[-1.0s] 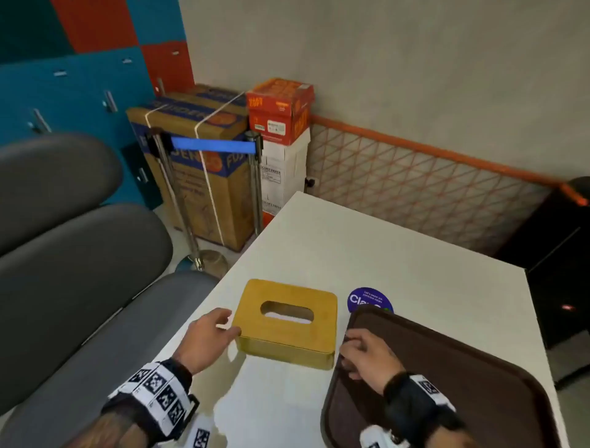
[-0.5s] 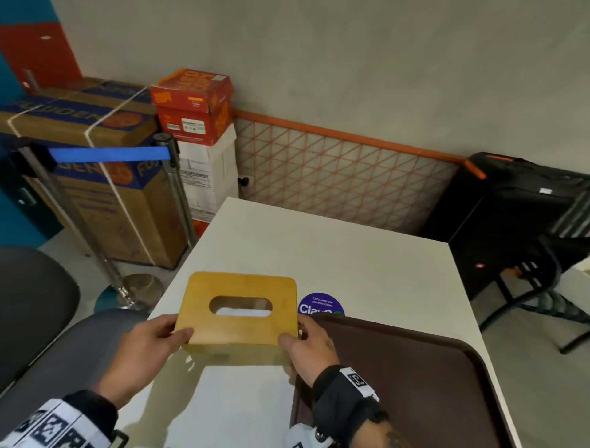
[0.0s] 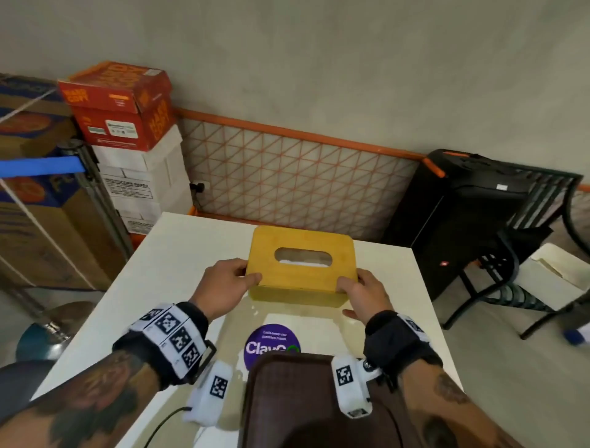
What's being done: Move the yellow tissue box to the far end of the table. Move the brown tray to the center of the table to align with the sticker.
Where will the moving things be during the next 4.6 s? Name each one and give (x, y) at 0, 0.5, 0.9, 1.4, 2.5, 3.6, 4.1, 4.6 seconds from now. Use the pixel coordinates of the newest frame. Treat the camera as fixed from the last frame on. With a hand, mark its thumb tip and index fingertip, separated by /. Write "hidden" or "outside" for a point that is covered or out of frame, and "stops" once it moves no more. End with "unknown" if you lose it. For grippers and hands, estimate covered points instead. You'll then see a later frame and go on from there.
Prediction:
yellow tissue box: (301, 265) (364, 252) (375, 247) stops
brown plastic tray: (327, 416) (327, 416) (327, 416) (327, 416) outside (245, 312) (248, 291) (242, 267)
left hand: (262, 273)/(262, 270) (339, 252)/(333, 257) (353, 248)/(343, 237) (352, 253)/(350, 238) outside (155, 354)/(150, 332) (168, 359)/(182, 352) (171, 309)/(187, 305)
right hand: (335, 281)/(342, 271) (392, 264)/(393, 259) (396, 260)/(412, 249) (400, 269)/(412, 248) outside (335, 356)/(340, 342) (314, 369)/(309, 364) (295, 329)/(293, 318)

